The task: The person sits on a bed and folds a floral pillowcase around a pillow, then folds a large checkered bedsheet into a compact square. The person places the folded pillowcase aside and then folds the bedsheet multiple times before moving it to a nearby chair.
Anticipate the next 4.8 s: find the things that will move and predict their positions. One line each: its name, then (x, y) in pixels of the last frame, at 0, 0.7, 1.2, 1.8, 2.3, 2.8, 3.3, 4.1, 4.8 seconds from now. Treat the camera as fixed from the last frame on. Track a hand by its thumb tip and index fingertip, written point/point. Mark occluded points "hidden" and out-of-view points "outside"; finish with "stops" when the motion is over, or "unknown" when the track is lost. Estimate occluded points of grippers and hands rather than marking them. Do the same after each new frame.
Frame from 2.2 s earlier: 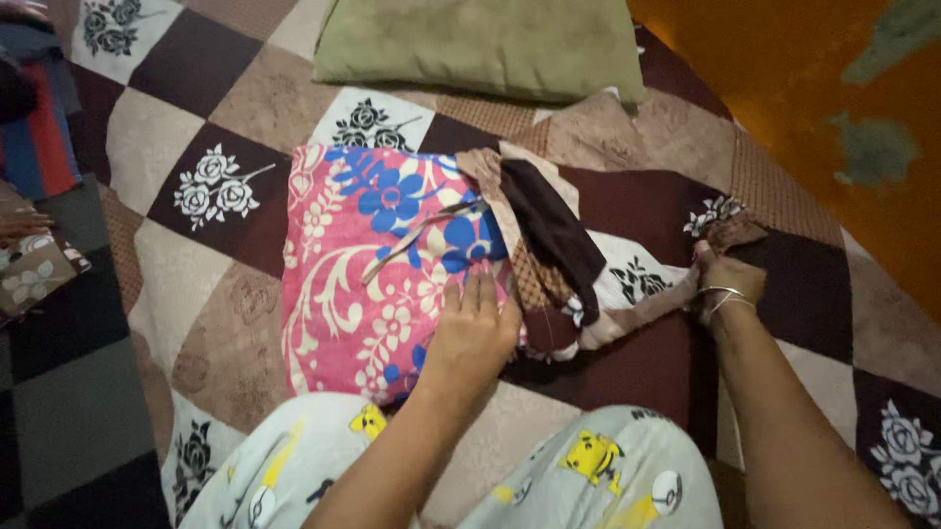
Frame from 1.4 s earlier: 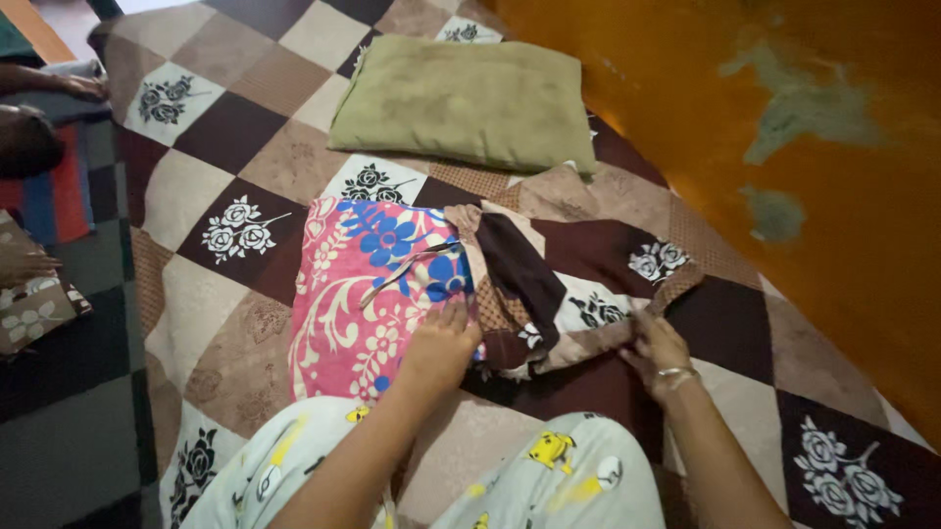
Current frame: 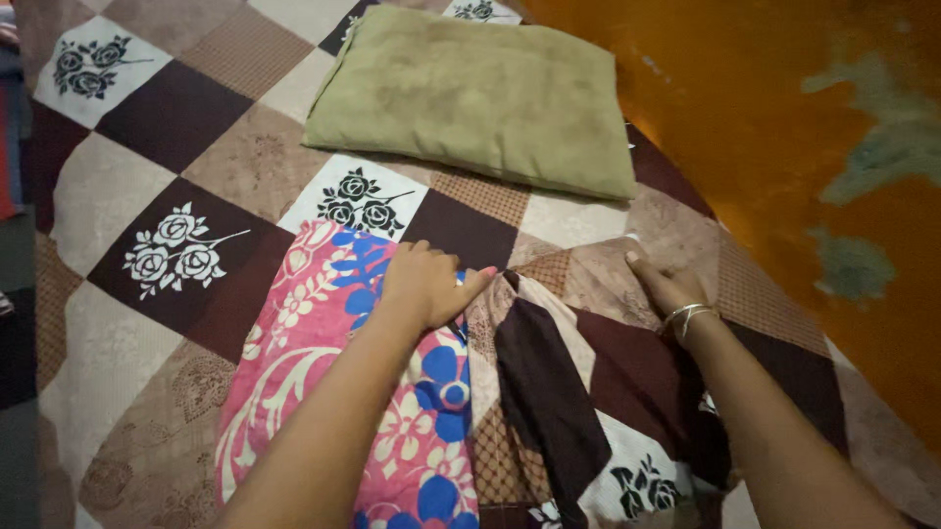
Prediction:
pink floral pillow: (382, 382) (328, 476) outside outside outside outside (297, 479) (299, 463) (304, 490)
brown checkered pillowcase: (603, 382) (590, 394) (630, 407) (623, 386) (652, 486) (620, 485) (592, 425) (586, 423) outside
left hand: (488, 272)/(448, 276) (480, 359)/(428, 352) (458, 453)/(396, 445) (440, 484)/(378, 468) (454, 514)/(392, 496) outside (408, 395)/(371, 369) (360, 358)/(352, 354) (398, 396)/(375, 380)
right hand: (633, 256)/(643, 286) (742, 253)/(749, 262) (910, 275)/(912, 297) (894, 341)/(894, 354) (766, 266)/(785, 192) (683, 241)/(689, 210) (710, 260)/(715, 283) (915, 310)/(913, 328) (475, 356)/(493, 355)

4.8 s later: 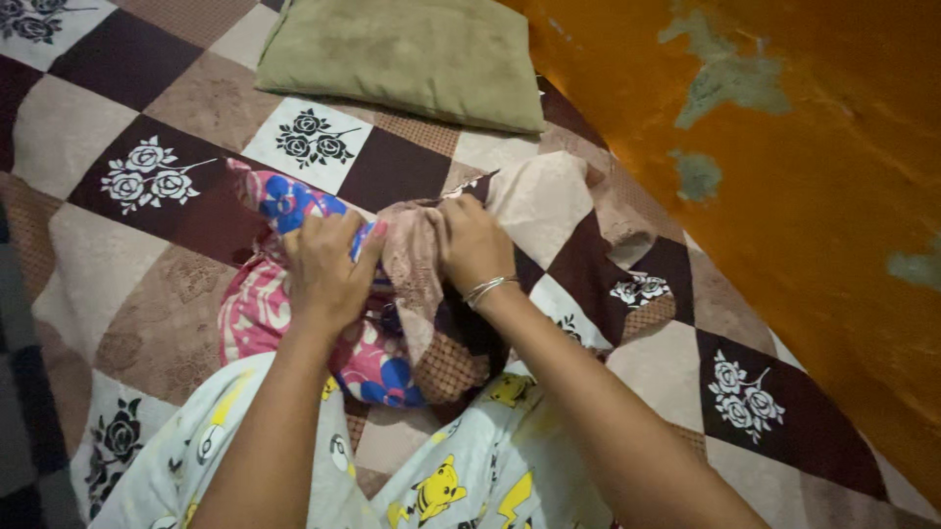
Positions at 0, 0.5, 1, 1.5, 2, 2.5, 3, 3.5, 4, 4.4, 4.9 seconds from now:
pink floral pillow: (324, 294) (356, 299) (347, 302) (372, 303) (376, 286) (368, 276) (377, 272) (386, 267) (377, 262) (382, 259) (329, 271)
brown checkered pillowcase: (515, 279) (543, 272) (553, 269) (560, 269) (574, 261) (587, 265) (592, 271) (583, 269) (600, 235) stops
left hand: (382, 230)/(364, 231) (374, 222)/(370, 243) (385, 250)/(372, 233) (403, 242)/(381, 242) (363, 232)/(353, 195) (457, 328)/(448, 256) (442, 312)/(461, 276) (410, 310)/(433, 259) (277, 253)/(250, 261) (345, 191)/(345, 190) (190, 294)/(165, 296)
right hand: (428, 213)/(439, 218) (512, 205)/(512, 194) (372, 258)/(375, 204) (479, 227)/(476, 219) (497, 244)/(492, 223) (439, 349)/(494, 273) (475, 344)/(490, 272) (556, 309)/(544, 275) (424, 343)/(423, 267) (455, 322)/(445, 249) (417, 352)/(404, 269)

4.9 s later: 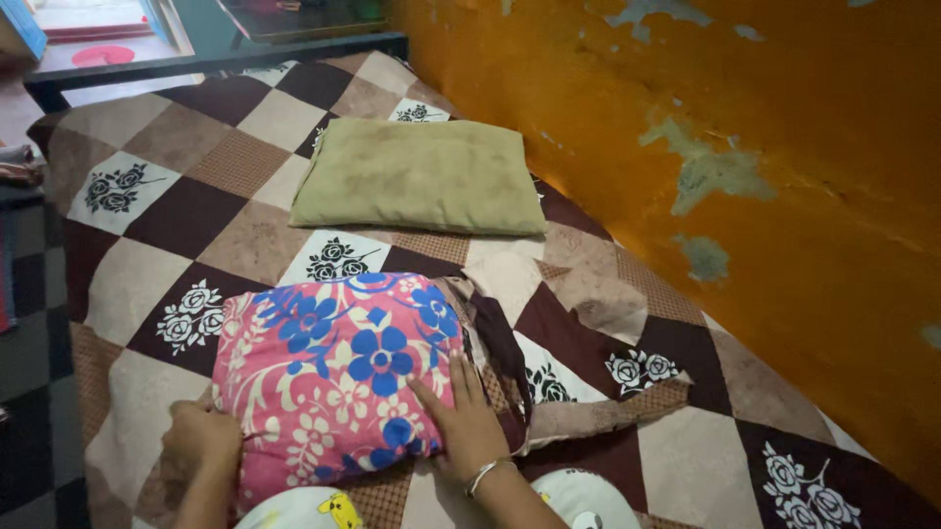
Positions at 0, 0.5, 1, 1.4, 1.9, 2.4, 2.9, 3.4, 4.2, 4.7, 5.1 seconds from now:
pink floral pillow: (346, 375) (335, 358) (344, 363) (338, 368) (344, 366) (333, 370) (332, 369) (337, 368) (353, 368) (350, 361) (346, 359)
brown checkered pillowcase: (559, 345) (559, 345) (559, 346) (552, 340) (554, 336) (547, 339) (555, 340) (551, 329) (564, 343) (544, 340) (537, 335)
left hand: (219, 409)/(197, 414) (254, 384)/(222, 367) (430, 450)/(440, 381) (428, 416)/(424, 369) (426, 423)/(427, 374) (443, 427)/(454, 370) (445, 424)/(454, 377) (447, 426)/(456, 389) (473, 408)/(453, 402) (435, 260)/(417, 238) (448, 284)/(422, 292)
right hand: (430, 458)/(410, 374) (446, 405)/(449, 382) (597, 375)/(593, 390) (617, 391)/(622, 398) (671, 352)/(675, 359) (570, 402)/(557, 419) (581, 402)/(571, 405) (596, 371)/(590, 375) (599, 401)/(607, 416) (568, 267)/(567, 261) (539, 289)/(537, 280)

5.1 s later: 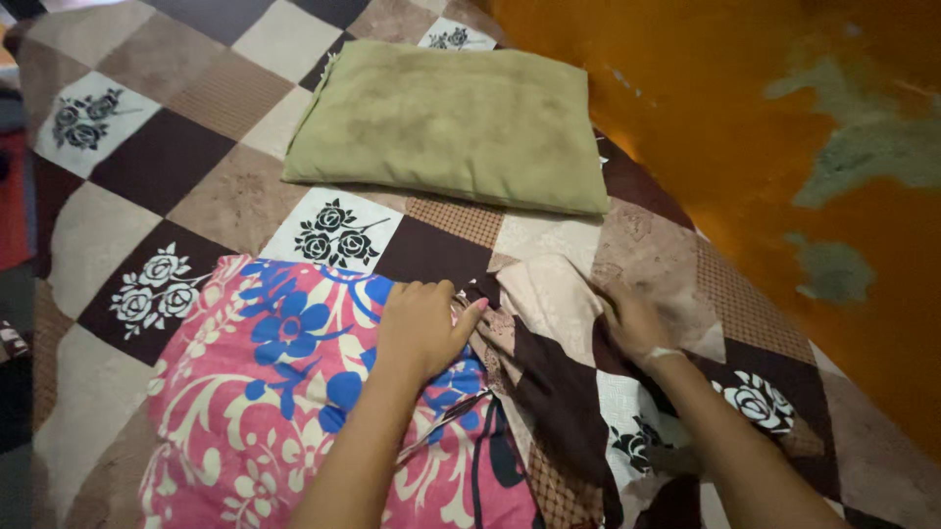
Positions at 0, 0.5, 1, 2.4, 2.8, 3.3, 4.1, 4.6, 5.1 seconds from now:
pink floral pillow: (338, 397) (332, 466) (296, 511) (293, 521) (315, 506) (323, 495) (374, 454) (381, 413) (375, 416)
brown checkered pillowcase: (603, 389) (617, 422) (636, 450) (625, 453) (654, 427) (684, 474) (706, 467) (725, 471) outside
left hand: (484, 304)/(448, 307) (509, 369)/(471, 345) (511, 470)/(477, 401) (469, 521)/(465, 439) (467, 511)/(466, 444) (464, 499)/(454, 436) outside (476, 520)/(505, 459) (446, 505)/(462, 435)
right hand: (604, 302)/(603, 289) (732, 408)/(722, 388) (813, 483)/(797, 444) (786, 452)/(752, 405) (808, 442)/(797, 415) (710, 435)/(717, 358) outside (665, 484)/(655, 495) (772, 523)/outside

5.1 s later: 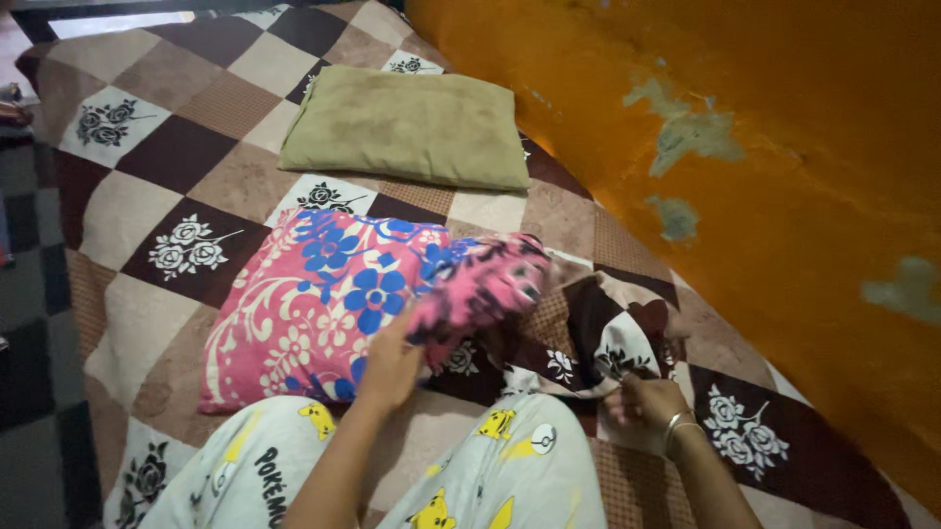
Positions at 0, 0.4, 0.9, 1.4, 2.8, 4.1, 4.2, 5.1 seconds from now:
pink floral pillow: (370, 306) (388, 308) (361, 300) (589, 295) (751, 448) stops
brown checkered pillowcase: (595, 335) (617, 356) (617, 356) (617, 356) (571, 324) hidden hidden (541, 327)
olive green pillow: (407, 126) (407, 126) (407, 126) (407, 126) (407, 126) (397, 125) (402, 121) (642, 183)
left hand: (419, 346)/(427, 306) (433, 380)/(443, 340) (378, 376)/(349, 312) (421, 291)/(409, 267) (483, 283)/(459, 258) (348, 139)/(344, 144) (349, 132)/(338, 137) (557, 139)/(536, 124)
right hand: (623, 371)/(613, 393) (530, 341)/(548, 363) (465, 241)/(467, 246) (753, 292)/(729, 280) (618, 349)/(631, 316) (458, 139)/(452, 147) (463, 126)/(453, 134) (772, 191)/(741, 189)

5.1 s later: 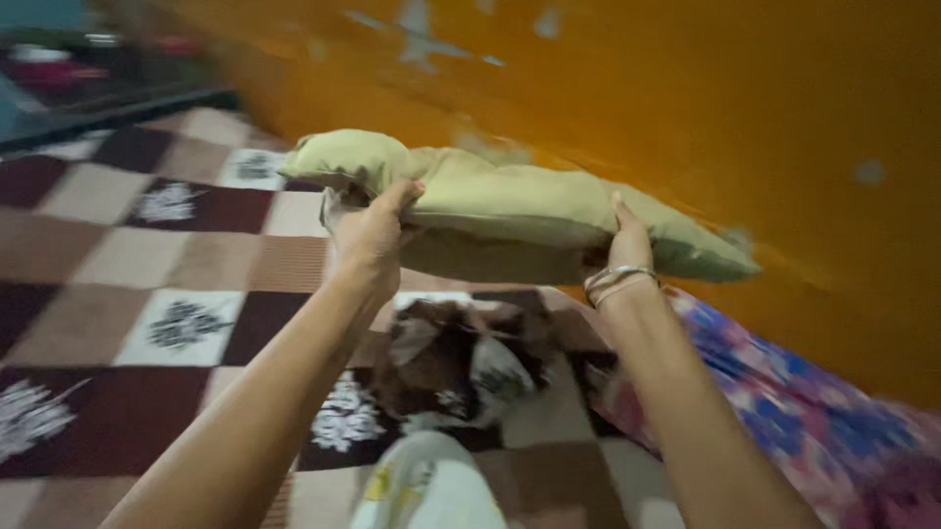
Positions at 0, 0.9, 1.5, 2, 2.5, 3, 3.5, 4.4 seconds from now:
brown checkered pillowcase: (463, 357) (463, 357) (491, 382) (491, 370) (432, 387) (279, 390) (285, 401) (333, 306)
olive green pillow: (507, 209) (860, 486) (745, 455) (745, 455) (745, 455) (745, 455) (745, 455) hidden
left hand: (416, 182)/(395, 169) (464, 359)/(474, 360) (372, 405)/(384, 405) (366, 441)/(365, 426) (281, 410)/(287, 415) outside/(4, 490) (39, 528)/(58, 515) (10, 260)/outside
right hand: (619, 193)/(596, 195) outside (540, 435)/(534, 448) (426, 373)/(423, 378) (403, 391)/(388, 403) (452, 379)/(488, 373) (435, 397)/(468, 371) (533, 221)/(522, 207)

